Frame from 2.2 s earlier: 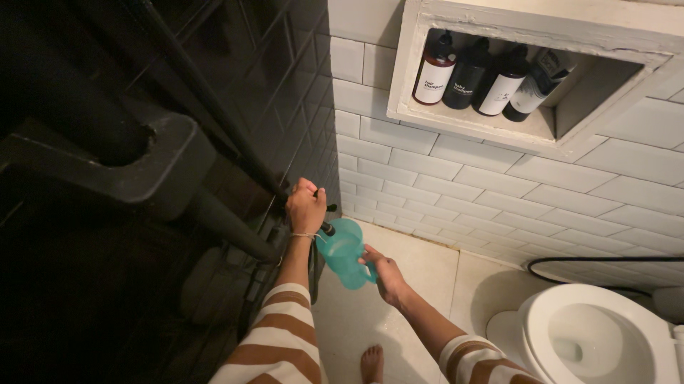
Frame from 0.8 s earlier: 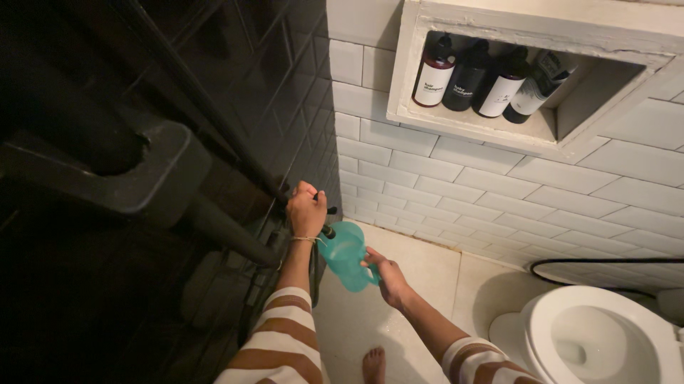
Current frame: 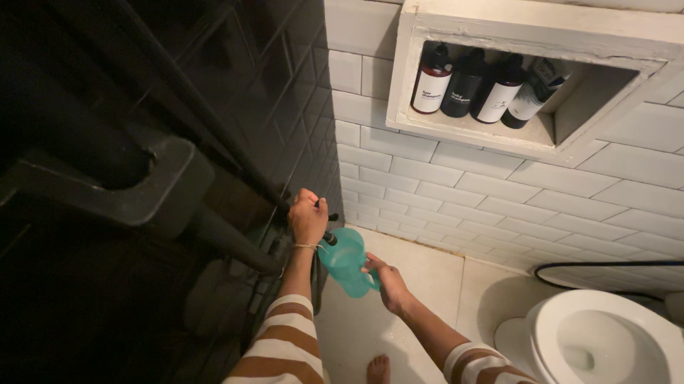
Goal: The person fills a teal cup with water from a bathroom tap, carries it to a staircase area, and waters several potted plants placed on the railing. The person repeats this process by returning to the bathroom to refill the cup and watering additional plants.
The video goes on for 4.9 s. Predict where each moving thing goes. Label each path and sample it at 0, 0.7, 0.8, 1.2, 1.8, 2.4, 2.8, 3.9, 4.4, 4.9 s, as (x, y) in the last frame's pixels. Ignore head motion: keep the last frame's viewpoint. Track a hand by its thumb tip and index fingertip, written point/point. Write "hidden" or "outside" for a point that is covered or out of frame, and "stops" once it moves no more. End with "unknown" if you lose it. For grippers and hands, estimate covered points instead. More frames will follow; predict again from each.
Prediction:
teal plastic cup with handle: (346, 261) (346, 261) (346, 262) (346, 261) (364, 271) (624, 382) outside hidden hidden outside
black tap handle: (316, 204) (316, 204) (316, 204) (310, 207) (316, 220) hidden hidden hidden hidden hidden
left hand: (323, 199)/(314, 199) (323, 200)/(314, 200) (322, 199)/(314, 200) (322, 200)/(319, 201) (340, 233)/(329, 224) outside/(605, 343) outside unknown
right hand: (365, 267)/(364, 254) (368, 264)/(364, 255) (369, 263)/(364, 254) (366, 269)/(364, 256) (393, 279)/(384, 270) outside outside unknown

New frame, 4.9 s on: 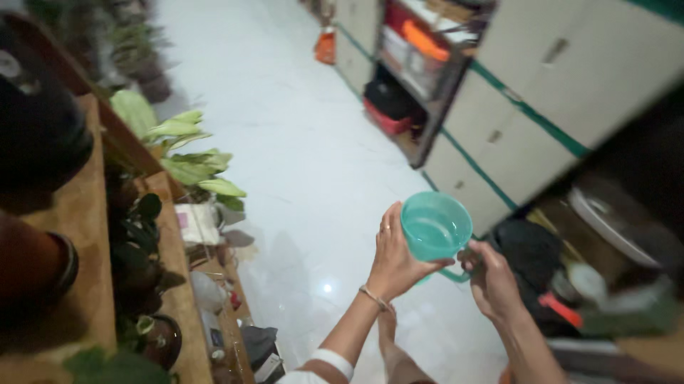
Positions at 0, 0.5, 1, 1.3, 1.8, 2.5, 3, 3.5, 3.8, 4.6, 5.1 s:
teal plastic cup with handle: (436, 229) (361, 100) (303, 16) outside outside outside outside outside outside outside outside
left hand: (451, 267)/(401, 204) (376, 109)/(334, 81) (313, 19)/outside outside outside outside outside outside outside outside outside
right hand: (475, 242)/(466, 250) (388, 106)/(386, 113) (326, 24)/(327, 30) outside outside outside outside outside outside outside outside

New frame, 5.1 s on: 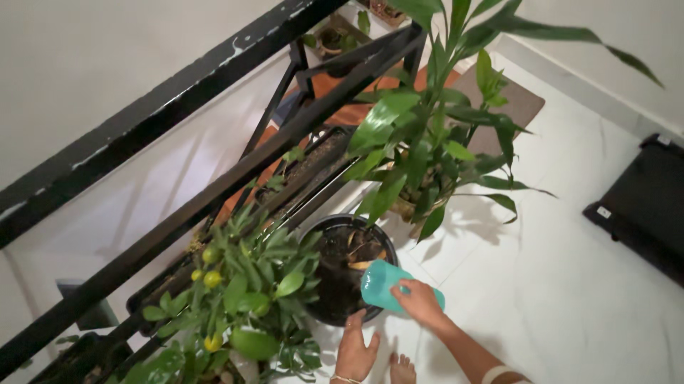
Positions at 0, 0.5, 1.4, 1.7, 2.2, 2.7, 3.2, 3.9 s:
teal plastic cup with handle: (393, 289) (401, 276) (454, 221) (455, 222) (462, 217) (482, 42) (210, 21) (295, 143)
left hand: (378, 334)/(362, 309) (386, 312)/(372, 288) (412, 272)/(401, 249) (420, 252)/(407, 230) (441, 235)/(435, 206) (154, 133)/(152, 111) (193, 96)/(181, 95) (185, 106)/(176, 111)
right hand: (393, 289)/(398, 293) (399, 279)/(406, 281) (455, 198)/(459, 203) (455, 195)/(461, 200) (478, 210)/(476, 224) (447, 22)/(432, 41) outside/(234, 17) (294, 140)/(303, 142)

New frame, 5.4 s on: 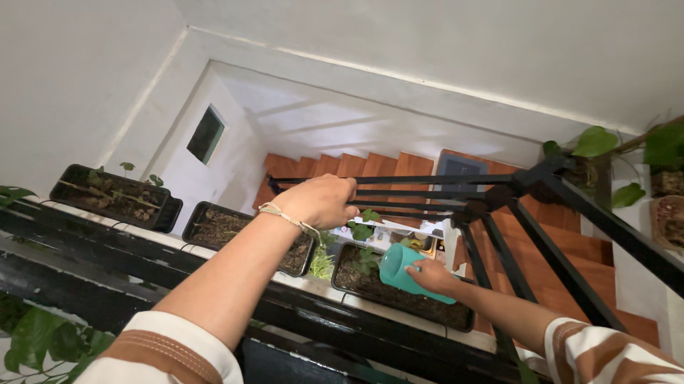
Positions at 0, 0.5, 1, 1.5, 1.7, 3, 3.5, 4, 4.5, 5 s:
teal plastic cup with handle: (409, 271) (421, 276) (449, 291) (456, 301) (456, 302) (488, 326) (497, 338) (498, 338) (479, 311) (506, 262)
left hand: (356, 215)/(346, 201) (352, 216)/(343, 201) (349, 219)/(336, 203) (345, 218)/(334, 203) (345, 217)/(333, 204) (340, 214)/(326, 199) (337, 214)/(323, 202) (335, 215)/(323, 201) (338, 218)/(324, 201) (332, 223)/(316, 208)
right hand: (408, 269)/(414, 272) (420, 274)/(427, 281) (451, 291)/(462, 300) (456, 301)/(466, 311) (457, 303)/(468, 316) (490, 324)/(496, 337) (491, 332)/(502, 348) (493, 332)/(502, 347) (500, 315)/(505, 318) (514, 290)/(517, 285)

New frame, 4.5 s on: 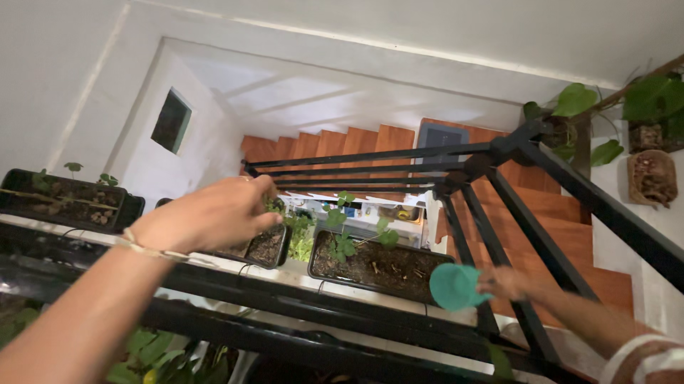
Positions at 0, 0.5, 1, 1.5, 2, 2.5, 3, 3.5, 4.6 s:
teal plastic cup with handle: (458, 287) (484, 235) (496, 237) (482, 242) (403, 253) (404, 233) (242, 167) hidden hidden
left hand: (281, 219)/(267, 199) (276, 224)/(260, 207) (270, 225)/(255, 205) (277, 226)/(262, 202) (287, 213)/(271, 186) (295, 198)/(286, 178) (135, 235)/(130, 179) unknown
right hand: (479, 290)/(485, 291) (492, 264)/(496, 258) (500, 266)/(503, 261) (478, 265)/(484, 260) (388, 262)/(397, 260) (382, 256)/(389, 254) (287, 155)/(294, 168) unknown

